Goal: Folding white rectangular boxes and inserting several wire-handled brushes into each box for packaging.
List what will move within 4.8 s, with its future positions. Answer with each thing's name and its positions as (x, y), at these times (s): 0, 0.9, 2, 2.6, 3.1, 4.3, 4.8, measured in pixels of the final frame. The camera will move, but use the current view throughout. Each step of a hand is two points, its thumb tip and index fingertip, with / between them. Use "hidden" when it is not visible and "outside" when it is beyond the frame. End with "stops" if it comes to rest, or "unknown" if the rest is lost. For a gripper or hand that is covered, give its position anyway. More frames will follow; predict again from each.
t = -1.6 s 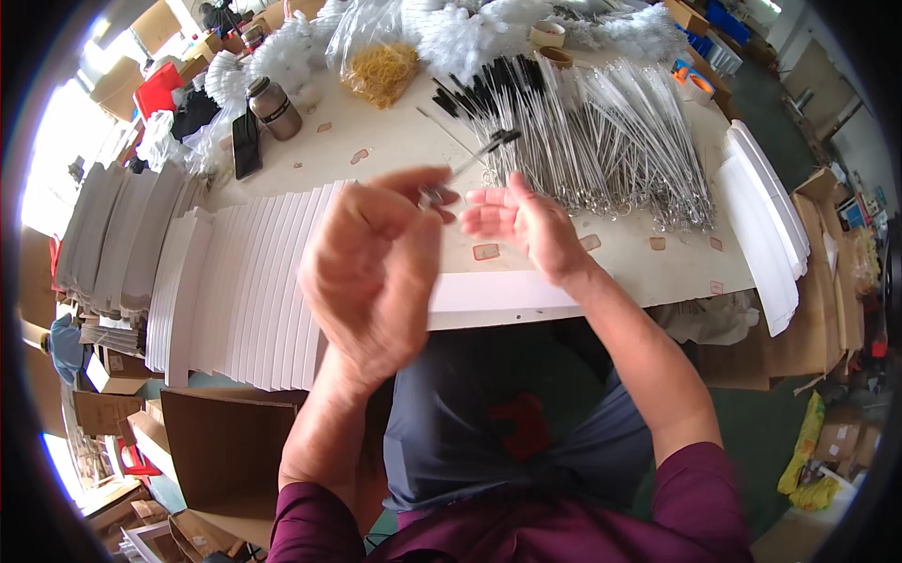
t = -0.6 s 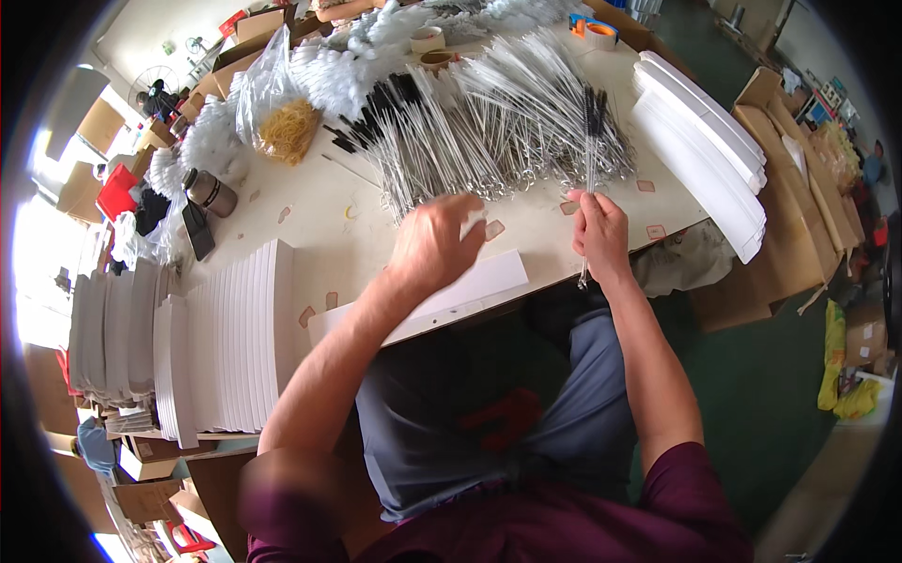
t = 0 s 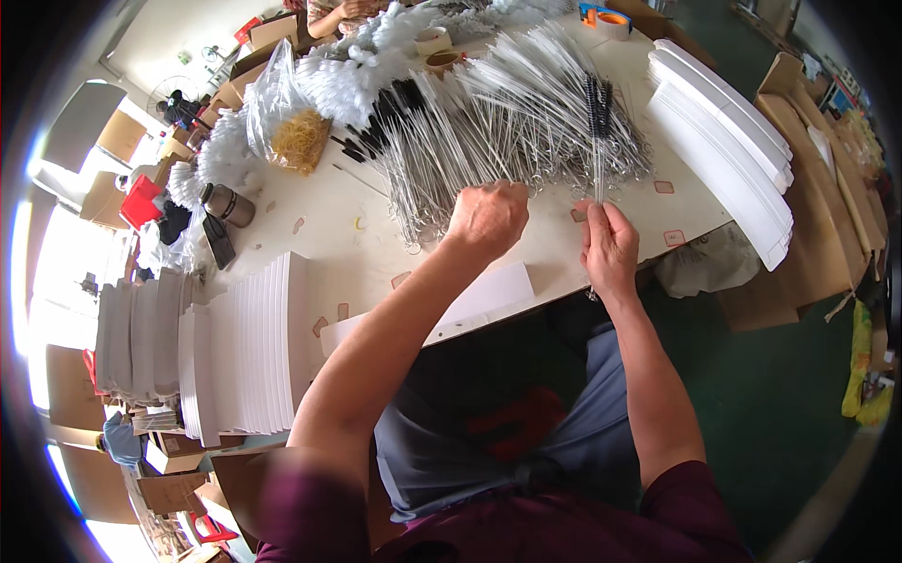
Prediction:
bunch of black-bristled wire brushes: (599, 180) (597, 180) (525, 124) (432, 303) (445, 320) (442, 341) (514, 303)
bunch of white-bristled wire brushes: (486, 148) (436, 150) (294, 264) (462, 394) (466, 382) (477, 358) (531, 322)
left hand: (518, 205)/(509, 204) (454, 175)/(446, 177) (133, 201)/(166, 185) (389, 325)/(393, 327) (391, 329)/(395, 326) (349, 282)/(351, 286) (427, 349)/(407, 303)
right hand: (592, 203)/(575, 209) (590, 200)/(575, 210) (523, 147)/(509, 168) (470, 346)/(458, 378) (478, 361)/(464, 383) (487, 376)/(470, 376) (537, 339)/(527, 342)

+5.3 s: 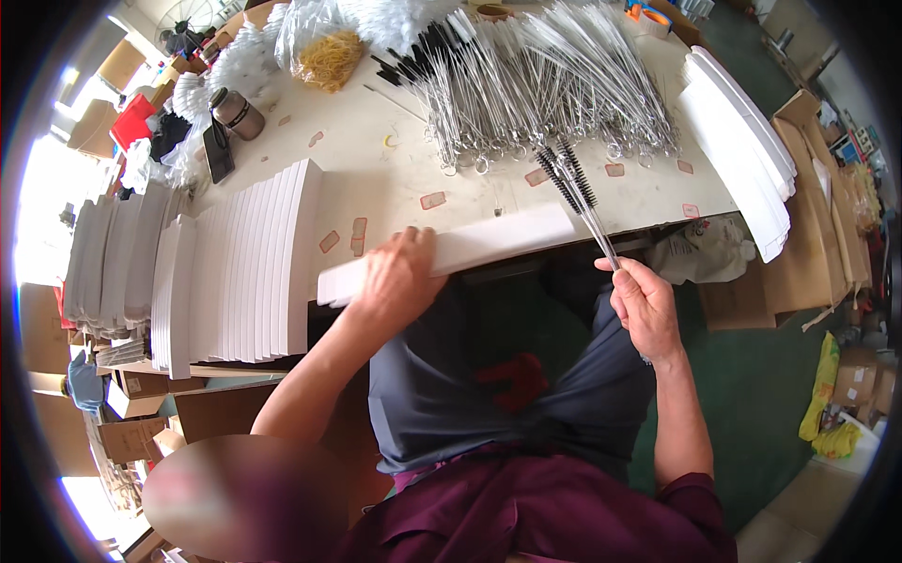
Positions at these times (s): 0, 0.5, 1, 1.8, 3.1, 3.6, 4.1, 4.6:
bunch of black-bristled wire brushes: (599, 236) (521, 275) (464, 323) hidden (506, 335) (491, 338) (474, 328) hidden
bunch of white-bristled wire brushes: (610, 258) (539, 294) (484, 330) hidden (509, 336) (493, 340) hidden hidden
long white cardboard box: (448, 251) (278, 189) (300, 220) (355, 260) (411, 382) stops
left hand: (441, 274)/(428, 237) (274, 156)/(301, 151) (281, 188)/(315, 176) (358, 244)/(395, 238) (467, 370)/(453, 339) (465, 369)/(450, 334) stops
right hand: (617, 271)/(598, 265) (567, 327)/(545, 325) (530, 353)/(515, 356) (492, 315)/(480, 301) (510, 294)/(518, 302) (492, 318)/(487, 312) (468, 344)/(472, 294) (473, 341)/(474, 326)

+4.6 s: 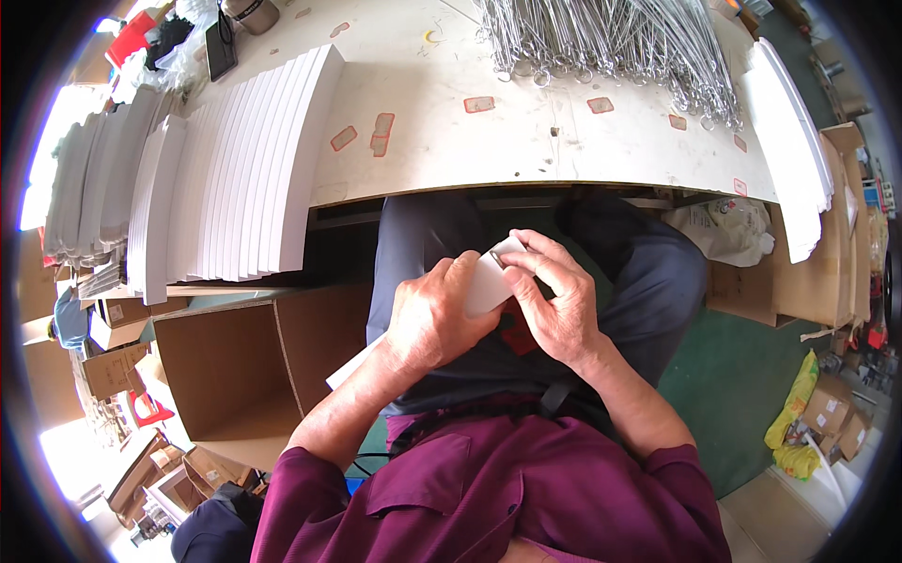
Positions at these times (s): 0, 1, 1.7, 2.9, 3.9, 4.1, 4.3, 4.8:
long white cardboard box: (426, 315) (422, 316) (424, 314) (476, 294) (486, 294) (482, 292) (481, 292) (488, 285)
right hand: (506, 272)/(508, 256) (513, 259)/(519, 249) (507, 265)/(504, 253) (508, 280)/(507, 272) (502, 265)/(504, 280) (500, 273)/(499, 272) (490, 286)/(489, 256) (491, 285)/(490, 253)

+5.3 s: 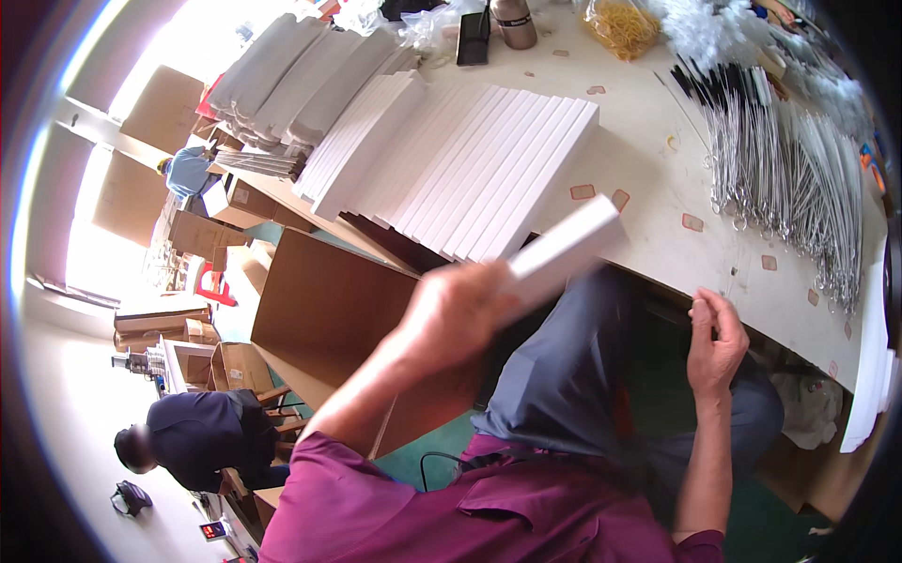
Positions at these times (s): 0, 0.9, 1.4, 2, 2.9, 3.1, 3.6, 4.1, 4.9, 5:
long white cardboard box: hidden hidden (873, 348) (871, 343) (717, 288) (713, 289) (706, 276) (694, 275) stops
left hand: (513, 299)/(505, 282) (509, 179)/(509, 148) (640, 237)/(641, 214) (630, 230)/(635, 212) (721, 332)/(761, 288) (720, 340)/(762, 301) (704, 310)/(749, 281) (699, 309)/(744, 280) (700, 318)/(740, 292) (703, 316)/(740, 288)
right hand: (701, 302)/(702, 293) (710, 285)/(709, 280) (845, 392)/(864, 381) (850, 405)/(870, 396) (745, 362)/(770, 324) (739, 357)/(764, 323) (764, 353)/(786, 339) (750, 344)/(755, 333) (761, 342)/(749, 343) (758, 344)/(774, 333)

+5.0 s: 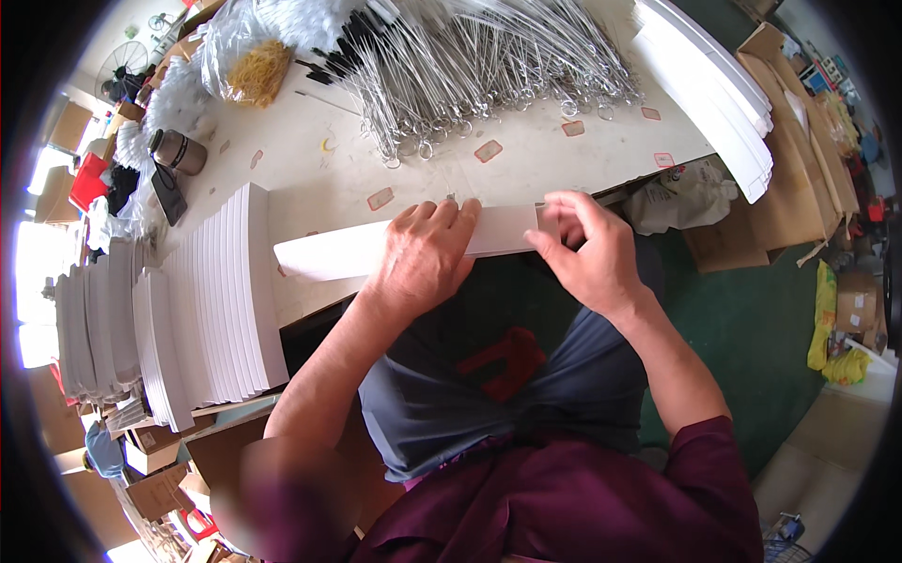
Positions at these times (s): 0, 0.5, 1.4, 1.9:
long white cardboard box: (411, 241) (424, 241) (423, 207) (444, 217)
left hand: (464, 257)/(473, 204) (461, 260)/(458, 205) (449, 220)/(431, 180) (471, 271)/(433, 196)
right hand: (533, 232)/(547, 203) (510, 249)/(506, 200) (497, 204)/(476, 170) (480, 250)/(466, 189)

